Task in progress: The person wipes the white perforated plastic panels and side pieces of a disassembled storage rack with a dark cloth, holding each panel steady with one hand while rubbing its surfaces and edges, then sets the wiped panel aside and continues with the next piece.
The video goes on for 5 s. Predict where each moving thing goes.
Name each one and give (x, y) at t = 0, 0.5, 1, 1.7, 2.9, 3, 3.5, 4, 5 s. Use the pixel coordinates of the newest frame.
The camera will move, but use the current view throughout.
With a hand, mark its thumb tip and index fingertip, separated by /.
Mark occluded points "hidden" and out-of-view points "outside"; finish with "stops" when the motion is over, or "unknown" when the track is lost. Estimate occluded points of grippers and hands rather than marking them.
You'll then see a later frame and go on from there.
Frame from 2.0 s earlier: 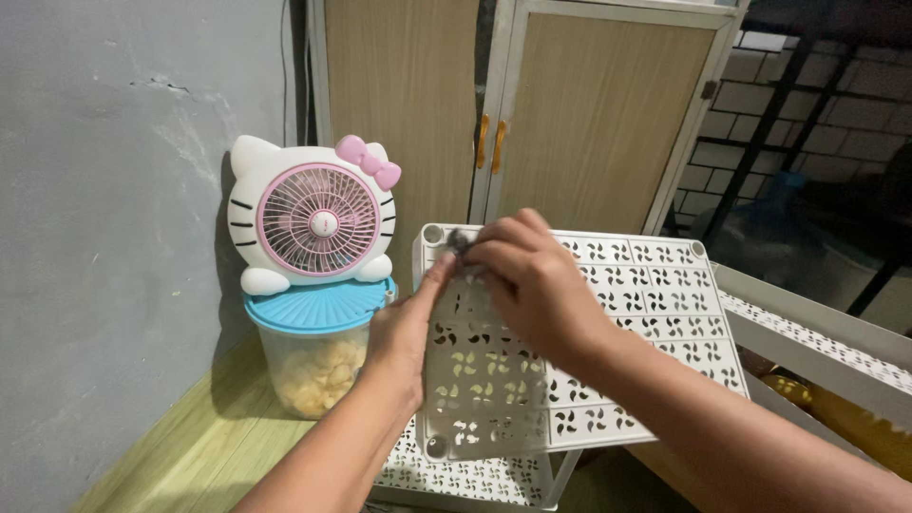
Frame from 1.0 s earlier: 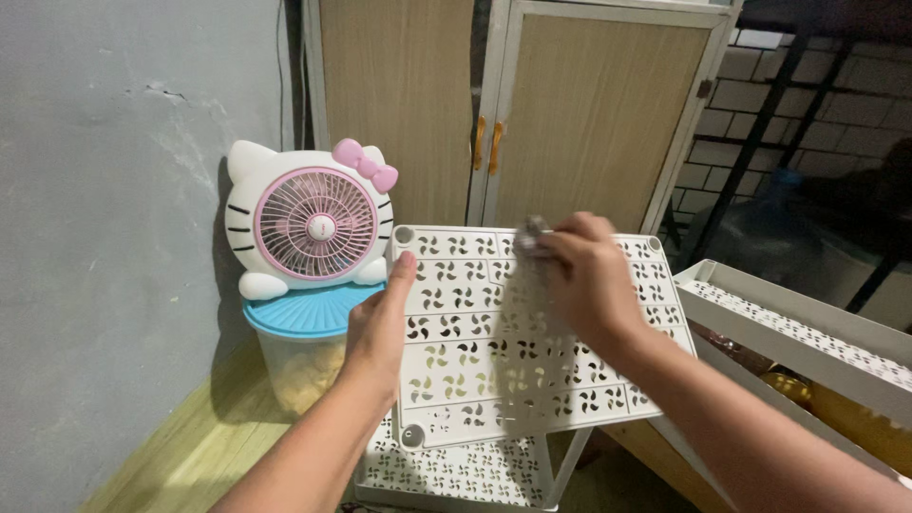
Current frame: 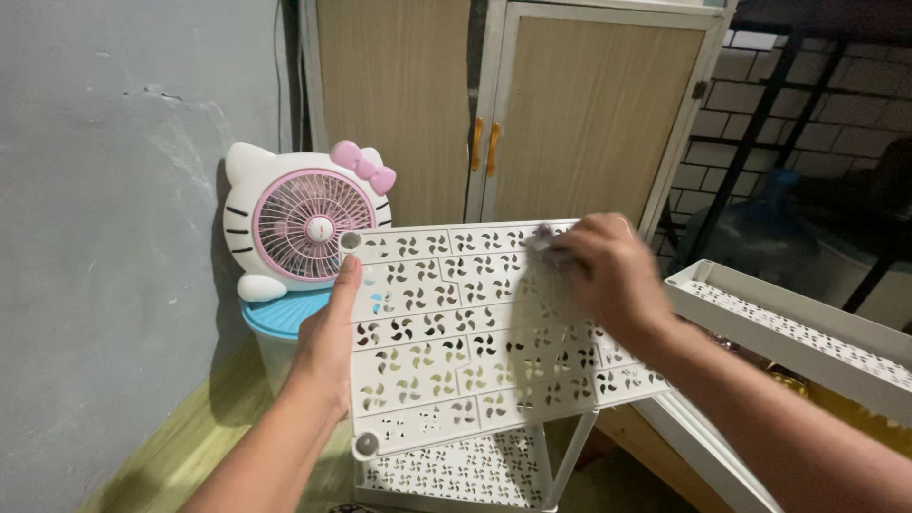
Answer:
white perforated rack tray: (506, 329) (515, 338) (523, 330) (496, 309) (464, 263) (458, 264) (456, 254) (457, 249) (491, 269)
gray and dark red cloth: (547, 247) (512, 234) (502, 248) (469, 287) (398, 336) (428, 307) (443, 297) (443, 286) (450, 266)
left hand: (351, 262)/(386, 278) (361, 262)/(392, 284) (377, 262)/(404, 290) (361, 253)/(386, 280) (349, 248)/(379, 259) (344, 247)/(369, 257) (346, 244)/(365, 250) (343, 239)/(371, 242) (373, 246)/(395, 253)
right hand: (565, 260)/(552, 244) (536, 255)/(521, 239) (529, 269)/(512, 256) (495, 314)/(478, 297) (438, 353)/(412, 342) (460, 328)/(434, 316) (469, 323)/(445, 308) (466, 309)/(435, 281) (476, 293)/(452, 281)

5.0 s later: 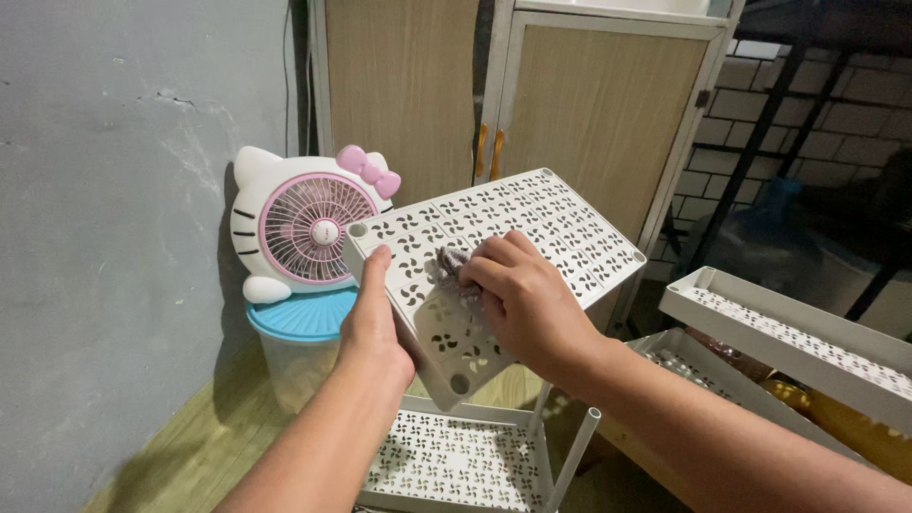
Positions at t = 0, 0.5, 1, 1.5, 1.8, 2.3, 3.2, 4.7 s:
white perforated rack tray: (496, 271) (503, 273) (490, 272) (487, 267) (492, 279) (450, 246) (449, 231) hidden
gray and dark red cloth: (456, 266) (444, 260) (452, 267) (447, 264) (427, 289) (456, 290) (411, 322) (478, 321)
left hand: (381, 247)/(402, 254) (383, 245)/(408, 256) (381, 246)/(401, 251) (379, 242)/(394, 248) (395, 254)/(401, 260) (336, 241)/(363, 252) (317, 233)/(350, 243) unknown
right hand: (481, 294)/(458, 282) (471, 293)/(444, 279) (471, 302)/(449, 288) (466, 303)/(443, 287) (459, 329)/(434, 315) (480, 318)/(458, 313) (455, 348)/(429, 345) (450, 321)/(455, 308)

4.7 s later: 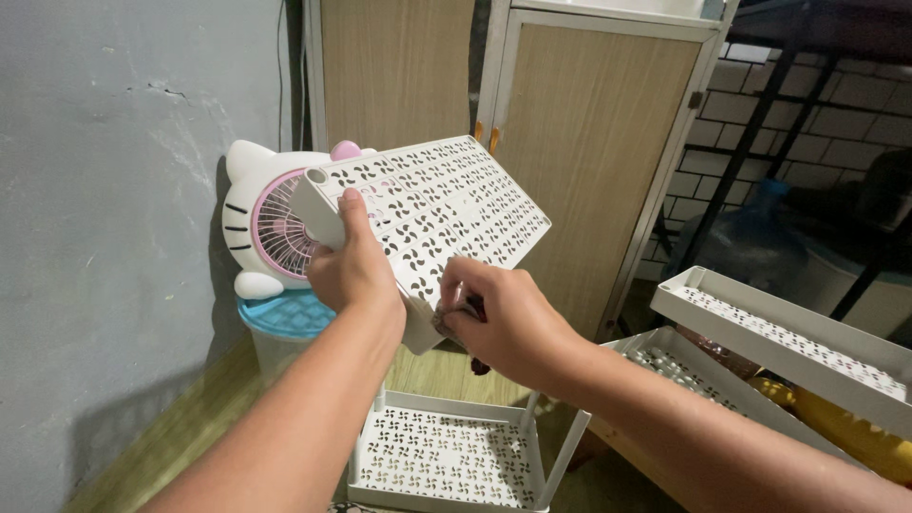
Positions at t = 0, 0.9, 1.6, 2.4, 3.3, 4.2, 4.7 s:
gray and dark red cloth: (470, 319) (453, 325) (442, 335) (439, 346) (469, 341) (483, 337) (480, 341)
right hand: (443, 319)/(448, 306) (450, 332)/(442, 326) (441, 332)/(440, 324) (439, 347)/(438, 336) (452, 324)/(460, 323) (456, 315)/(468, 314) (460, 324)/(472, 321)

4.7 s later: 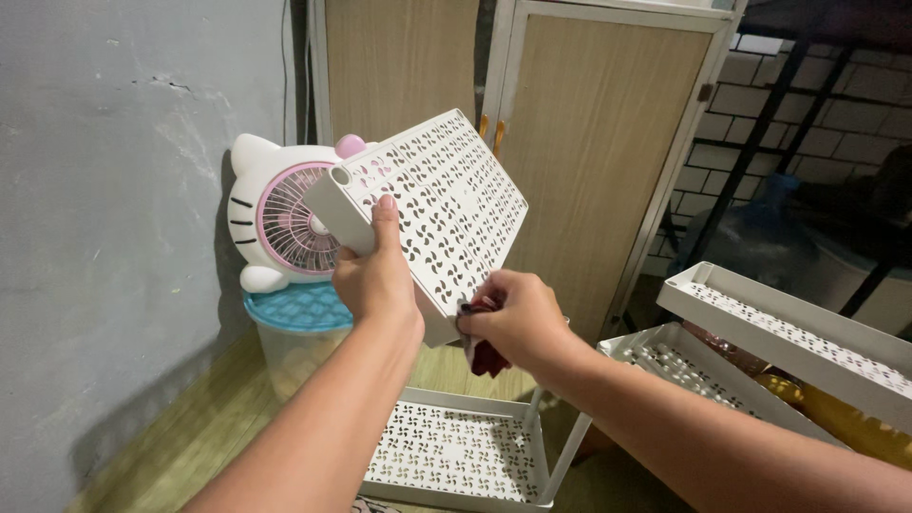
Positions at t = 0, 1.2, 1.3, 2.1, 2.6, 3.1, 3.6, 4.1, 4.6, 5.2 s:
white perforated rack tray: (428, 211) (453, 208) (453, 207) (464, 211) (464, 201) (464, 213) stops
left hand: (385, 201)/(379, 213) (408, 195)/(401, 209) (405, 193)/(400, 206) (415, 194)/(412, 203) (413, 188)/(412, 198) (418, 198)/(413, 206) (417, 198)/(415, 207) (421, 194)/(419, 203) (420, 198)/(418, 208) (423, 203)/(419, 213)
right hand: (463, 322)/(476, 319) (471, 327)/(470, 316) (469, 328)/(478, 325) (462, 330)/(472, 328) (474, 330)/(482, 327) (475, 343)/(470, 335) (471, 338)/(479, 326) (468, 329)/(478, 325) (472, 338)/(476, 329) (470, 344)/(471, 332)

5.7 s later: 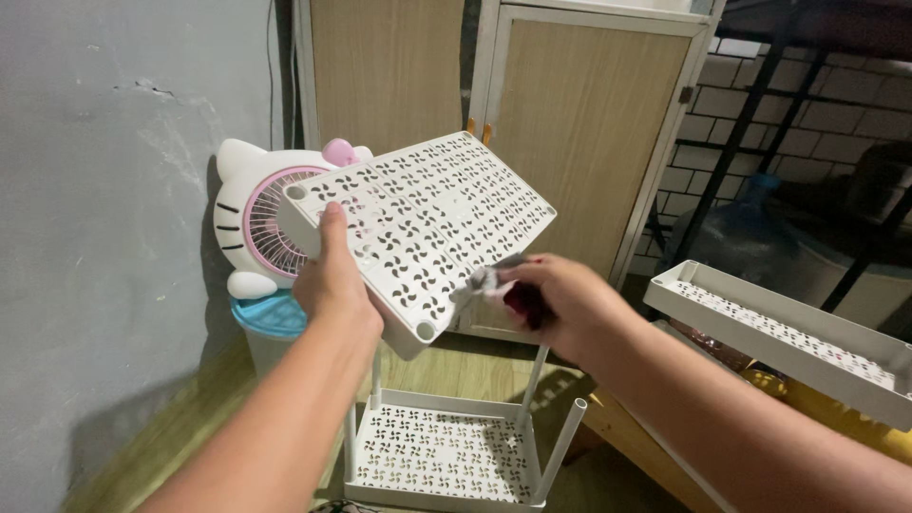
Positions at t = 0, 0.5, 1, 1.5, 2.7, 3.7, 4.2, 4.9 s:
white perforated rack tray: (425, 222) (465, 262) (483, 263) (485, 270) (483, 273) (499, 289) (507, 293) (501, 307)
gray and dark red cloth: (507, 292) (441, 313) (507, 276) (591, 250) (598, 256) (540, 289) (629, 286) (628, 296)
left hand: (330, 204)/(347, 223) (359, 237)/(377, 253) (360, 248)/(384, 265) (352, 247)/(391, 253) (356, 247)/(391, 250) (380, 252)/(403, 267) (394, 254)/(418, 270) (388, 266)/(422, 273)
right hand: (503, 274)/(498, 275) (462, 328)/(441, 318) (509, 297)/(499, 289) (594, 263)/(578, 246) (613, 269)/(600, 260) (549, 310)/(545, 303) (645, 299)/(629, 285) (634, 305)/(626, 295)

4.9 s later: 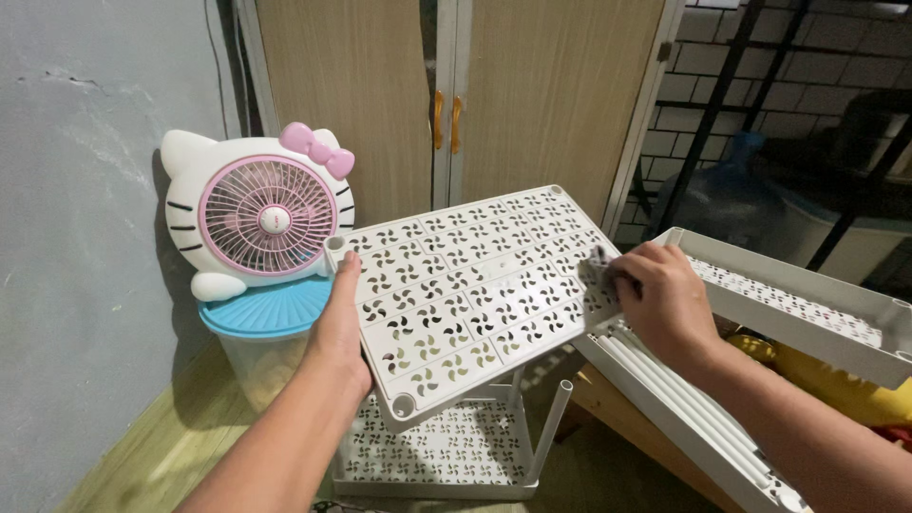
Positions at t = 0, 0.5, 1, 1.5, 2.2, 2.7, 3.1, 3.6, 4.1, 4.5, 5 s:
white perforated rack tray: (479, 289) (496, 294) (521, 297) (515, 310) (496, 294) (457, 299) (450, 280) (473, 275) (501, 283) (493, 277) (471, 284)
gray and dark red cloth: (610, 272) (540, 275) (448, 305) (541, 268) (513, 259) (492, 258) stops
left hand: (352, 255)/(392, 259) (369, 256)/(407, 262) (388, 256)/(421, 264) (384, 254)/(413, 267) (351, 260)/(392, 268) (322, 267)/(362, 275) (310, 259)/(352, 263) (352, 252)/(351, 277) (423, 305)/(396, 225) (397, 278)/(337, 230) (349, 275)/(345, 313)
right hand: (617, 278)/(608, 267) (558, 288)/(542, 276) (483, 317)/(469, 305) (560, 272)/(543, 258) (520, 305)/(536, 219) (520, 317)/(536, 238) (589, 261)/(613, 275) (581, 266)/(567, 270) (590, 286)/(578, 299) (586, 283)/(574, 287) (565, 281)/(552, 284)

